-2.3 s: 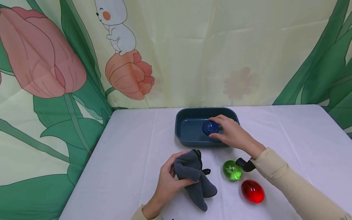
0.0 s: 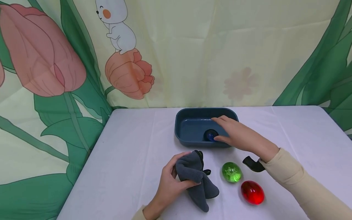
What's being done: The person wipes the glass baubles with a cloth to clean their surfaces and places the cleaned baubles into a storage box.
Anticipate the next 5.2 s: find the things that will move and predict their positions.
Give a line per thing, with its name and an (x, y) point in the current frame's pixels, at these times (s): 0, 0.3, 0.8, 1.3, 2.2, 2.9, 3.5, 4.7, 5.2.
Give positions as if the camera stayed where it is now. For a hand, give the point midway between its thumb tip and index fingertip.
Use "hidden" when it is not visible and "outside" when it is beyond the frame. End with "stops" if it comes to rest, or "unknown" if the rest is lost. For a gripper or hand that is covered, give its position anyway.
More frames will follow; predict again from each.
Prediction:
green glass bauble: (232, 172) (232, 172) (232, 172) (232, 172) (233, 173) (230, 161) (224, 153) (217, 149) (212, 151)
dark gray cloth: (195, 177) (195, 177) (194, 177) (194, 178) (194, 178) (195, 176) (198, 169) (208, 166) (208, 167)
left hand: (196, 166) (196, 165) (195, 165) (195, 165) (195, 165) (196, 163) (199, 157) (211, 153) (211, 153)
right hand: (216, 130) (219, 137) (223, 159) (228, 174) (230, 177) (227, 164) (222, 155) (213, 149) (209, 151)

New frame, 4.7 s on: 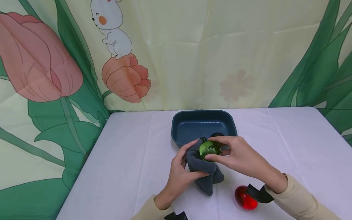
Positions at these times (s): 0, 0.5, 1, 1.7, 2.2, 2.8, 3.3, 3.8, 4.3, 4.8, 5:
green glass bauble: (210, 151) (205, 153) (200, 153) (199, 154) (200, 155) (200, 155) (200, 157) (198, 155) stops
left hand: (206, 155) (205, 155) (199, 155) (198, 155) (199, 156) (201, 156) (200, 159) (198, 156) stops
right hand: (208, 151) (203, 153) (203, 152) (206, 157) (206, 158) (207, 156) (207, 158) (208, 161) (207, 160) (206, 157) (206, 157)

